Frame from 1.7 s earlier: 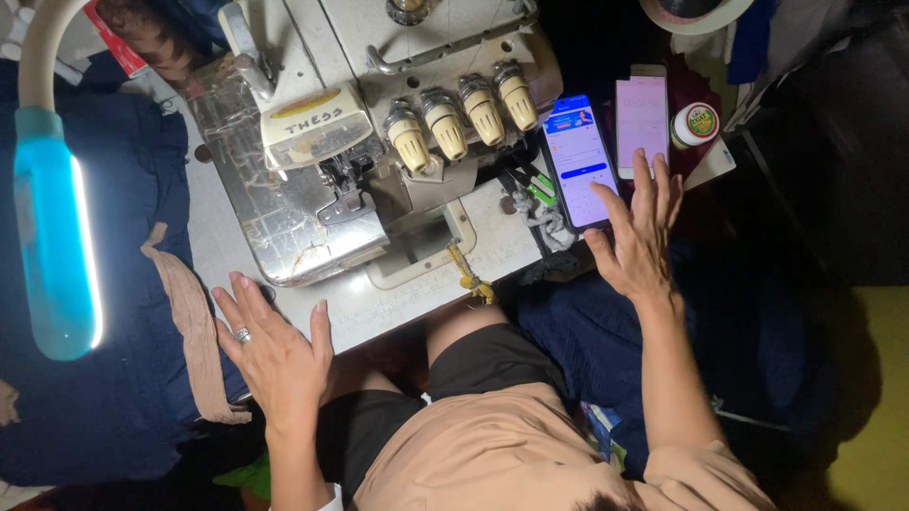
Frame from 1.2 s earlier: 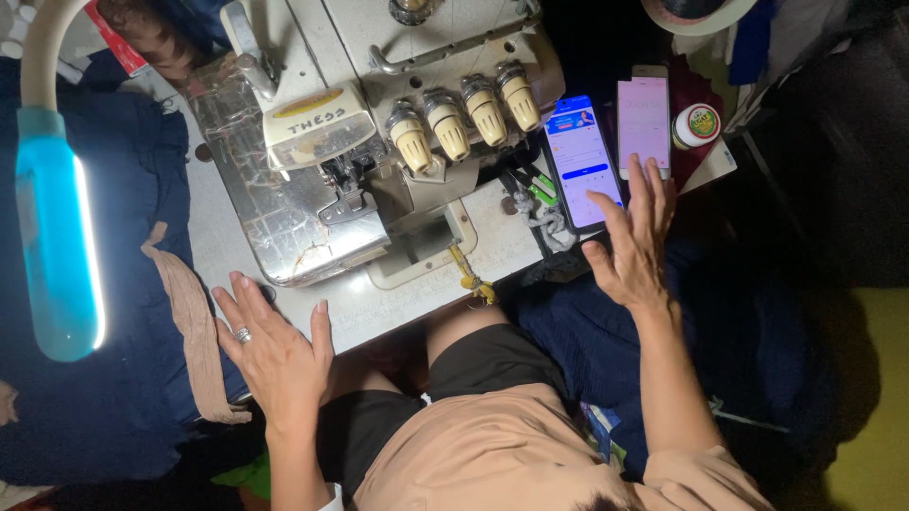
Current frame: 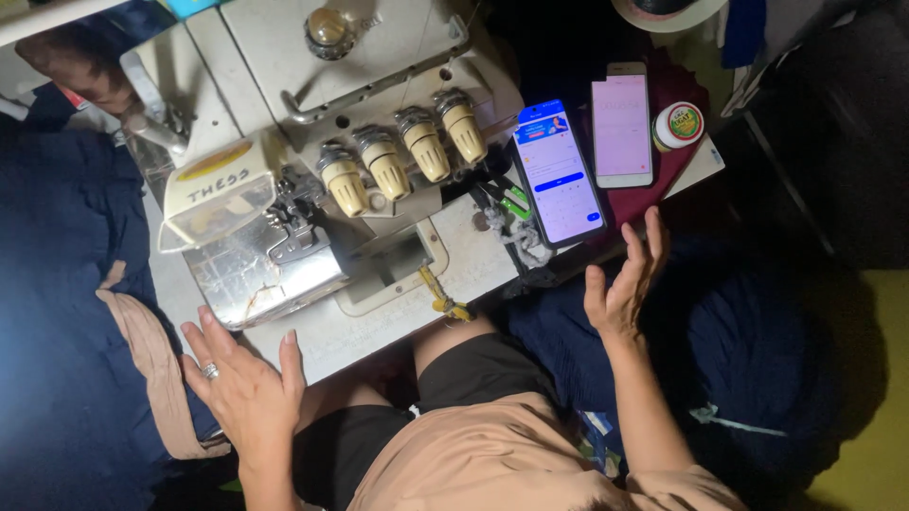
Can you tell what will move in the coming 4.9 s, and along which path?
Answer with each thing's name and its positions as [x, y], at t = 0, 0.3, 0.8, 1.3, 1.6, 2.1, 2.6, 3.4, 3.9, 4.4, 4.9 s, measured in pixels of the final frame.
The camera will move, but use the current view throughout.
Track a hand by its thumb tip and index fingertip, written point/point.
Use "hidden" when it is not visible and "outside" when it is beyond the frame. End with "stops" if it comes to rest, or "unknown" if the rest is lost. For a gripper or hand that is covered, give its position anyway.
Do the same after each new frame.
left hand: [288, 336]/[202, 318] [290, 332]/[206, 313] [291, 330]/[211, 311] [292, 327]/[211, 316] [290, 329]/[210, 312] [285, 341]/[199, 323] [269, 345]/[198, 336] [267, 345]/[206, 332] [266, 339]/[204, 325] stops
right hand: [593, 270]/[627, 225] [587, 259]/[614, 213] [582, 227]/[569, 159] [595, 221]/[579, 157] [601, 219]/[614, 198] [576, 263]/[597, 188] [590, 289]/[602, 273] [395, 391]/[398, 384] [476, 362]/[474, 354] [657, 220]/[616, 164] [620, 202]/[572, 162]

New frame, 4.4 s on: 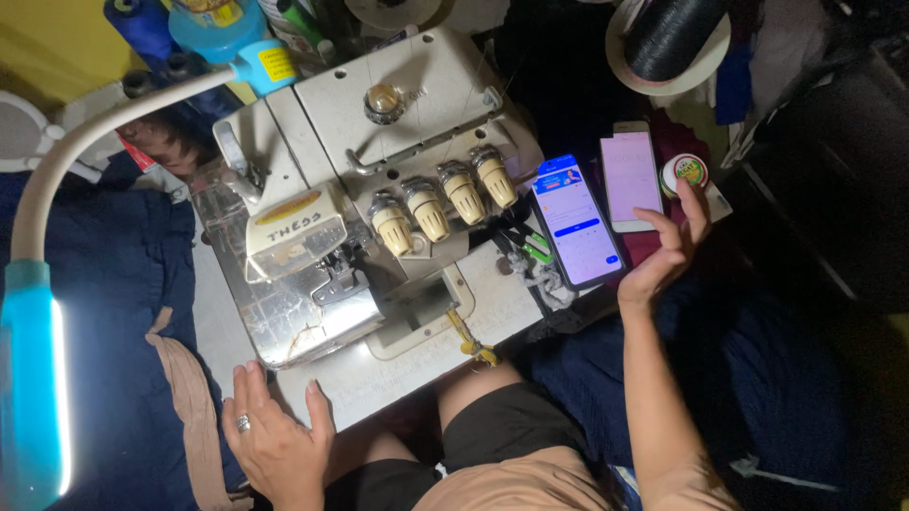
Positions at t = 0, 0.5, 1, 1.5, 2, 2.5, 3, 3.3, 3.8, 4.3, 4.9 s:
right hand: [680, 263]/[634, 214] [643, 247]/[592, 213] [621, 251]/[574, 212] [638, 254]/[593, 202] [640, 289]/[625, 251] [632, 288]/[618, 245] [628, 291]/[611, 252] [630, 293]/[614, 251] [646, 301]/[644, 252] [646, 300]/[650, 256] [643, 292]/[642, 259]

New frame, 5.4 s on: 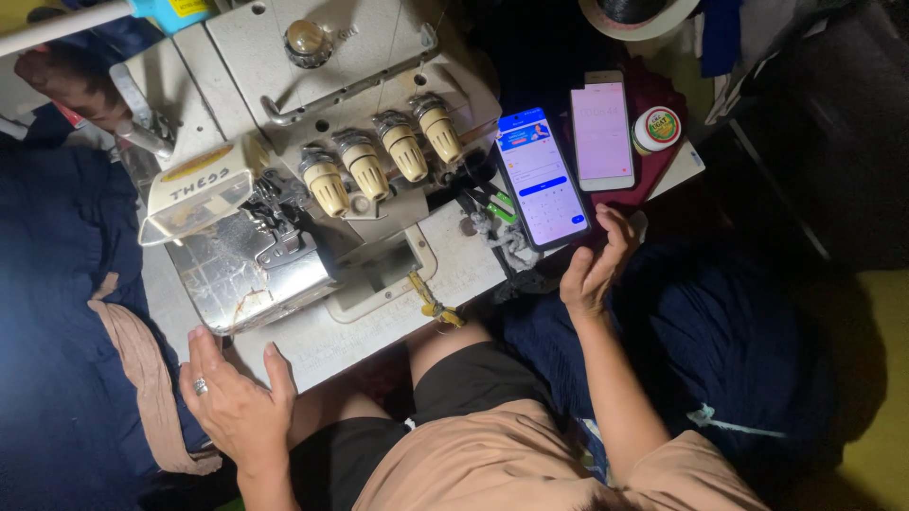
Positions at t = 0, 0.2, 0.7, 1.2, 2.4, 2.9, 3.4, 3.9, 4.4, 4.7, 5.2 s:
black smartphone with blue screen: [541, 177] [541, 177] [541, 177] [533, 196] [21, 389] [47, 376] [47, 376] hidden hidden hidden hidden
light teal fabric tie: [710, 419] [710, 419] [710, 419] [710, 419] [710, 419] [710, 419] [710, 419] [710, 419] [703, 417] [692, 428] [687, 429]
left hand: [264, 346]/[198, 331] [261, 348]/[197, 335] [255, 358]/[191, 345] [245, 375]/[172, 361] [339, 472]/[329, 481] outside [160, 444]/[166, 423] [355, 388]/[359, 368] [436, 394]/[447, 381] [459, 400]/[469, 386] [451, 394]/[461, 379]
right hand: [587, 252]/[601, 216] [583, 265]/[602, 230] [503, 239]/[587, 192] [499, 273]/[571, 187] outside outside/[68, 475] [530, 369]/[532, 357] [674, 354]/[679, 347] [686, 418]/[703, 411] [706, 429]/[705, 434] [704, 429]/[701, 431]

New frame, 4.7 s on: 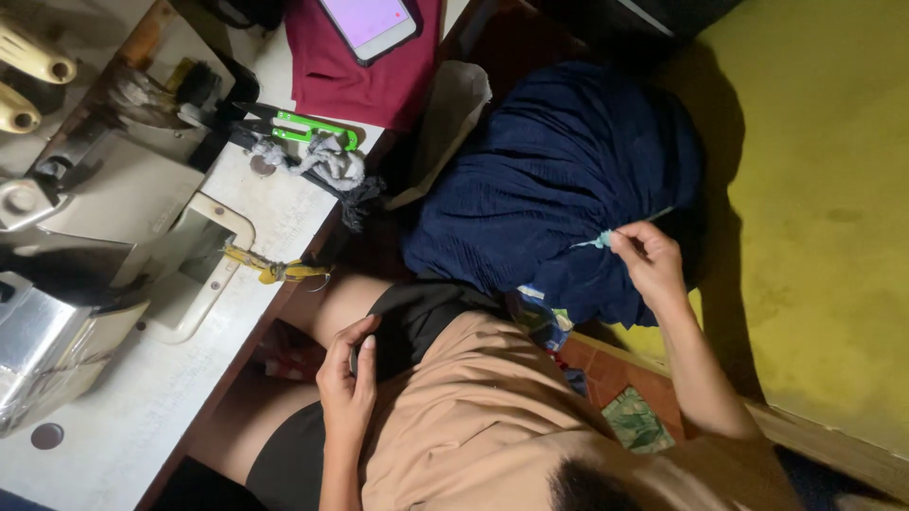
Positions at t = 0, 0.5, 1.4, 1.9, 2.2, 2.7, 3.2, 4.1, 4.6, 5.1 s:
navy blue garment: hidden hidden hidden [463, 248] [463, 248] [514, 267] [504, 308] [447, 364] outside outside
light teal fabric tie: [601, 241] [601, 245] [782, 138] hidden hidden hidden hidden hidden hidden hidden
left hand: [367, 340]/[373, 322] [358, 339]/[363, 320] [347, 359]/[353, 338] [329, 379]/[334, 358] [335, 375]/[340, 355] [436, 330]/[432, 297] [415, 283]/[416, 258] [408, 378]/[386, 330] outside outside
right hand: [613, 236]/[614, 240] [614, 236]/[612, 240] [562, 221]/[573, 214] [514, 231]/[525, 173] [476, 288]/[466, 268] [574, 220]/[571, 210] [548, 226]/[555, 228] [532, 255]/[536, 253] [372, 455]/[365, 460] [404, 261]/[344, 278]

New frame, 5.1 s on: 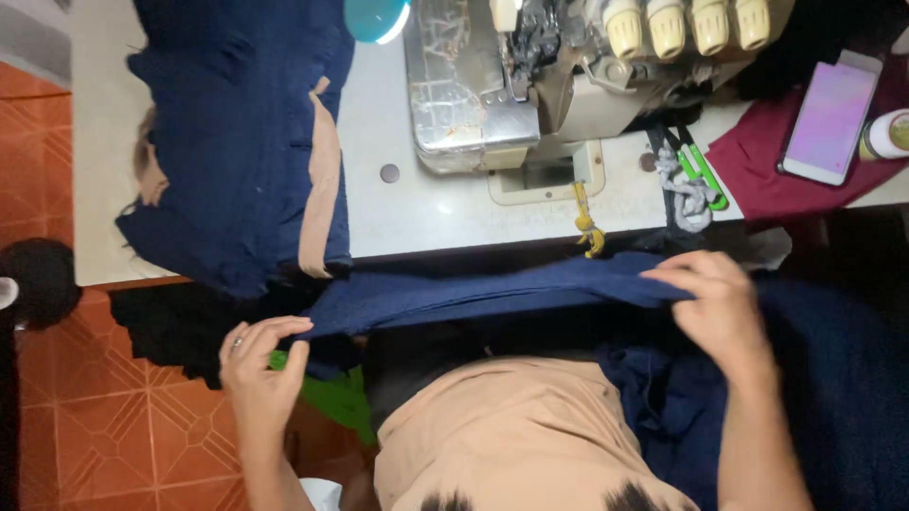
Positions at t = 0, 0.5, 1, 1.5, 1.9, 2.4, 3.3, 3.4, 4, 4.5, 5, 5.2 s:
navy blue garment: [483, 298] [478, 297] [485, 303] [453, 354] [490, 379] [536, 287] [483, 165] [483, 162] [505, 163] [528, 165] [536, 202] [595, 213]
left hand: [296, 340]/[311, 332] [381, 333]/[378, 314] [374, 325]/[369, 315] [387, 334]/[408, 336] [321, 296]/[336, 302] [257, 306]/[235, 247] [495, 125]/[476, 125] [500, 129]/[501, 102] [494, 120]/[479, 120] [525, 86]/[501, 104] [520, 97]/[504, 120] [543, 196]/[530, 204]
right hand: [694, 306]/[646, 273] [593, 306]/[587, 289] [610, 275]/[600, 268] [512, 331]/[493, 314] [527, 386]/[545, 382] [734, 310]/[797, 287] [602, 181]/[601, 138] [599, 188]/[602, 140] [612, 191]/[621, 180] [626, 198]/[633, 183] [657, 226]/[664, 203] [734, 229]/[733, 218]

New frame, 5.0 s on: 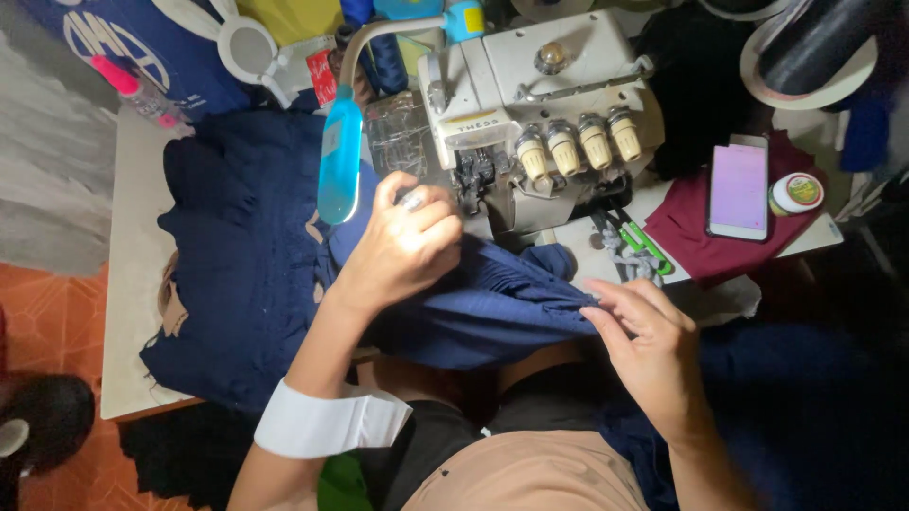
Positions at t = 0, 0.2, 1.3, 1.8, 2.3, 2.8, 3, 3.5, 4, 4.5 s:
navy blue garment: [469, 305] [499, 311] [406, 271] [424, 273] [404, 285] [385, 284] [385, 285] [386, 287] [374, 294] [374, 294]
stack of navy fabric pieces with beige strip: [241, 258] [241, 258] [241, 258] [241, 258] [225, 266] [204, 250] [196, 253] [197, 235] [206, 223] [197, 235]
left hand: [452, 225]/[442, 243] [469, 302]/[462, 309] [429, 146]/[429, 150] [438, 148]/[432, 144] [339, 167]/[306, 129] [226, 231]/[184, 186] [225, 244]/[197, 187] [164, 214]/[114, 192] [177, 178]/[155, 177] [198, 192]/[185, 178]
right hand: [586, 306]/[584, 287] [643, 301]/[638, 293] [477, 300]/[478, 301] [493, 296]/[487, 299] [496, 306]/[503, 303] [492, 299]/[489, 298] [490, 298]/[486, 296] [484, 314]/[477, 293] [511, 325]/[508, 296] [479, 359]/[465, 346]

